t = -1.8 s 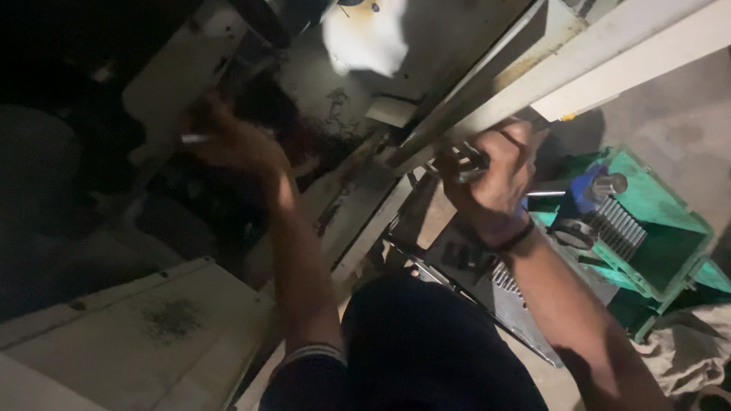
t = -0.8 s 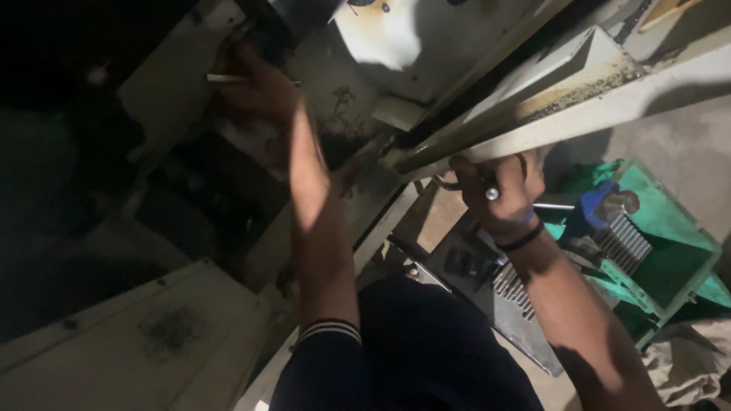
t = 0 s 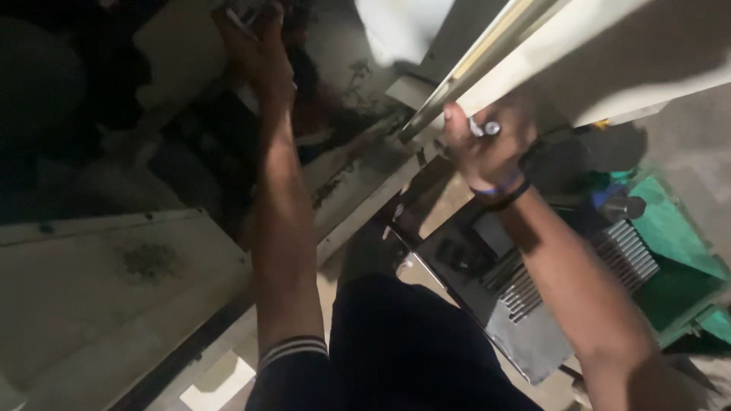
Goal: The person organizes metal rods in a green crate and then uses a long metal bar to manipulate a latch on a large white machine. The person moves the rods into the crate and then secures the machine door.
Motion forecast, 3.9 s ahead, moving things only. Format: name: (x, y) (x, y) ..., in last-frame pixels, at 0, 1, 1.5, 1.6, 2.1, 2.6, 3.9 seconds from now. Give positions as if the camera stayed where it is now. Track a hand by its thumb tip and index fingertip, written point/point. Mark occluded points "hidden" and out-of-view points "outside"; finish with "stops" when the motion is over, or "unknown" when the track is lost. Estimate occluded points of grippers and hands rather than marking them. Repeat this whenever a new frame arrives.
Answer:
white sliding machine door: (583, 57) outside outside outside (269, 5) outside outside
white sliding machine door: (114, 303) (114, 303) (114, 303) (114, 303) (114, 303) (114, 303) outside
shiny steel rod: (240, 23) hidden hidden hidden outside outside (64, 149)
shiny steel rod: (490, 129) (458, 13) (362, 34) (340, 38) (204, 68) (199, 135) (157, 139)
left hand: (273, 17)/outside (268, 24)/(241, 4) (96, 289)/(111, 281) outside outside outside (95, 111)/(20, 57)
right hand: (443, 106)/(478, 119) (441, 7)/outside unknown

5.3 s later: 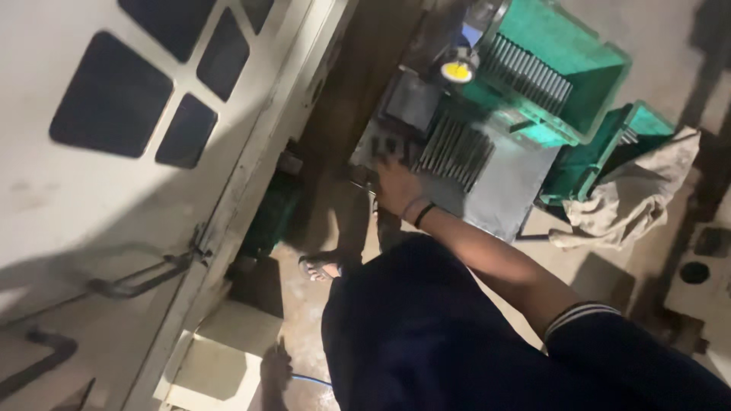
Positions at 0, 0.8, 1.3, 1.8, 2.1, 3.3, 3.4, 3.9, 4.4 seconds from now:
shiny steel rod: hidden (321, 279) (356, 267) (325, 282) (325, 277) (290, 274) (290, 272) (318, 268) (312, 267)
shiny steel rod: hidden (332, 277) (366, 243) (340, 255) (343, 253) (314, 282) (311, 276) (329, 259) (335, 261)
small black snap gauge: (388, 147) (389, 163) (365, 229) (330, 258) (331, 257) (361, 177) (359, 176) hidden hidden
left hand: (283, 331)/(290, 344) (330, 275)/(330, 269) (366, 255)/(361, 257) (338, 273)/(330, 285) (341, 267)/(329, 272) (296, 273)/(296, 261) (301, 268)/(300, 261) (326, 279)/(316, 271) (323, 282)/(316, 275)
right hand: (373, 189)/(368, 159) (386, 167)/(382, 157) (366, 232)/(352, 231) (334, 267)/(319, 265) (332, 270)/(320, 267) (359, 191)/(364, 177) (353, 188)/(358, 177) (349, 242)/(343, 247) (345, 254)/(349, 253)

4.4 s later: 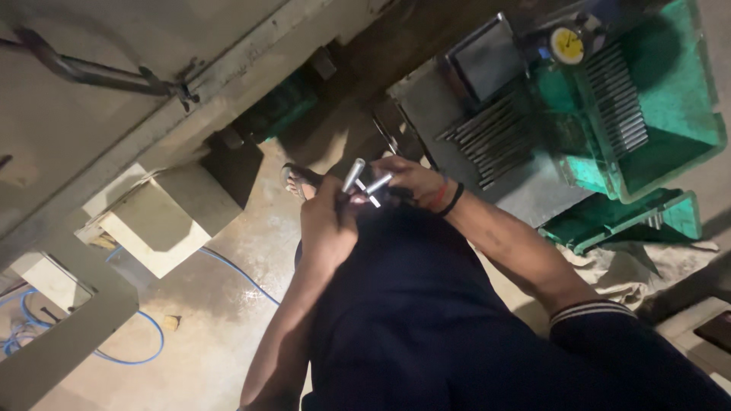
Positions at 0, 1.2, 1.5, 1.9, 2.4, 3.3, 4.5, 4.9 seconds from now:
shiny steel rod: (352, 178) (353, 175) (365, 176) (361, 177) (356, 179) (356, 175) (335, 175) (410, 200)
shiny steel rod: (377, 185) (373, 178) (386, 180) (384, 180) (384, 180) (384, 179) (347, 176) (418, 204)
small black snap gauge: hidden hidden hidden (380, 193) (373, 183) (370, 173) (410, 117) (447, 106)
left hand: (355, 198)/(351, 188) (361, 189)/(354, 172) (371, 193)/(359, 182) (369, 191)/(355, 184) (365, 192)/(352, 185) (360, 190)/(353, 175) (350, 189)/(350, 187) (411, 206)/(414, 190)
right hand: (380, 186)/(381, 187) (412, 139)/(403, 150) (386, 150)/(375, 160) (376, 156)/(368, 170) (372, 161)/(366, 169) (361, 175)/(358, 173) (420, 132)/(422, 108) (410, 165)/(395, 152)

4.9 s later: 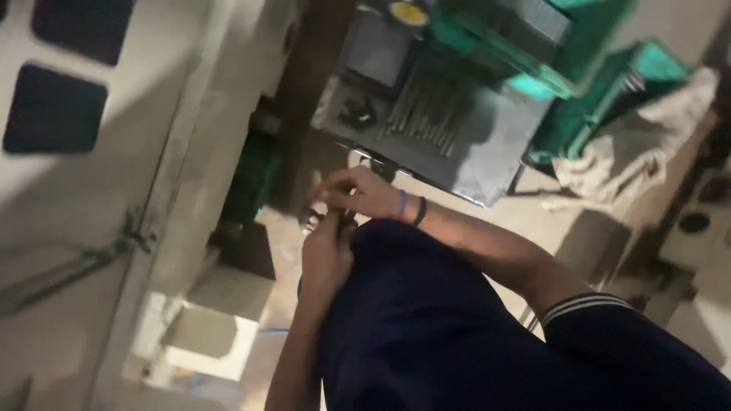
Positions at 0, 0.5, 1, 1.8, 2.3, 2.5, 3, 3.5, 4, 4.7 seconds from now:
shiny steel rod: (343, 221) (434, 203) (541, 171) outside outside outside hidden hidden hidden hidden
shiny steel rod: (353, 221) (442, 207) (549, 174) outside hidden hidden hidden hidden hidden hidden
left hand: (348, 226)/(346, 209) (432, 228)/(431, 211) (558, 171)/(557, 154) outside outside outside outside outside outside outside
right hand: (327, 191)/(313, 184) (433, 210)/(423, 185) (592, 173)/(595, 150) (552, 252)/(547, 252) (541, 246)/(534, 245) (544, 243)/(538, 242) (533, 246)/(525, 245) (531, 249)/(523, 248) (527, 250)/(523, 250) (533, 250)/(527, 249)

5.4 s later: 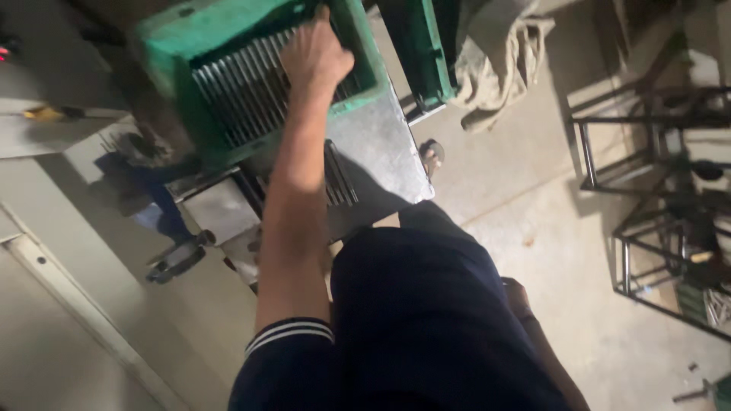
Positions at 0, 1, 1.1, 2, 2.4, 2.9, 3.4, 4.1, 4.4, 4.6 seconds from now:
shiny steel rod: hidden hidden hidden hidden hidden (335, 115) (235, 167) (194, 171) (199, 166) (208, 178)
left hand: (338, 47)/(315, 9) (220, 116)/(227, 121) (221, 117)/(227, 121) (229, 116)/(236, 121) (230, 135)/(233, 135) (332, 114)/(320, 106) (220, 155)/(235, 137) (211, 166)/(190, 164) (216, 162)/(202, 160) (219, 166)/(206, 166)
right hand: (491, 273)/(493, 271) (449, 185)/(450, 174) (399, 171)/(396, 154) (332, 124)/(335, 121) (324, 126)/(327, 124) (344, 113)/(338, 107) (512, 233)/(522, 220) (525, 241)/(537, 229) stops

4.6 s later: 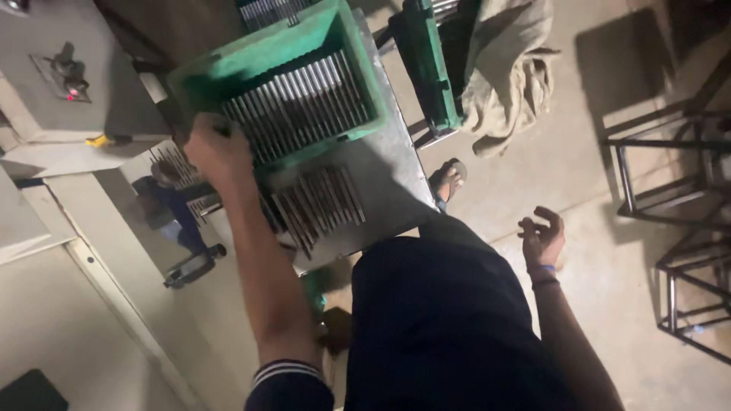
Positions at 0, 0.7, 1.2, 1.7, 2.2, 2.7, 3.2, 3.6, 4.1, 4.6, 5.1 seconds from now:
shiny steel rod: (222, 129) (241, 156) (255, 175) (286, 267) (283, 292) (282, 312) (289, 322) (285, 320) (291, 307) (305, 170) (291, 106)
left hand: (232, 119)/(220, 117) (236, 91)/(226, 95) (267, 168)/(243, 169) (295, 261)/(278, 263) (284, 288)/(276, 299) (284, 309)/(275, 320) (290, 317)/(281, 327) (287, 313)/(279, 324) (293, 300)/(286, 310) (334, 271)/(316, 263) (317, 299)/(302, 295)
right hand: (526, 217)/(538, 206) (525, 215)/(536, 205) (464, 166)/(467, 150) (315, 130)/(326, 112) (323, 133)/(332, 123) (273, 141)/(270, 131) (296, 131)/(281, 108) (305, 133)/(335, 127) (314, 151)/(328, 130) (302, 168)/(297, 132) (289, 96)/(281, 78)

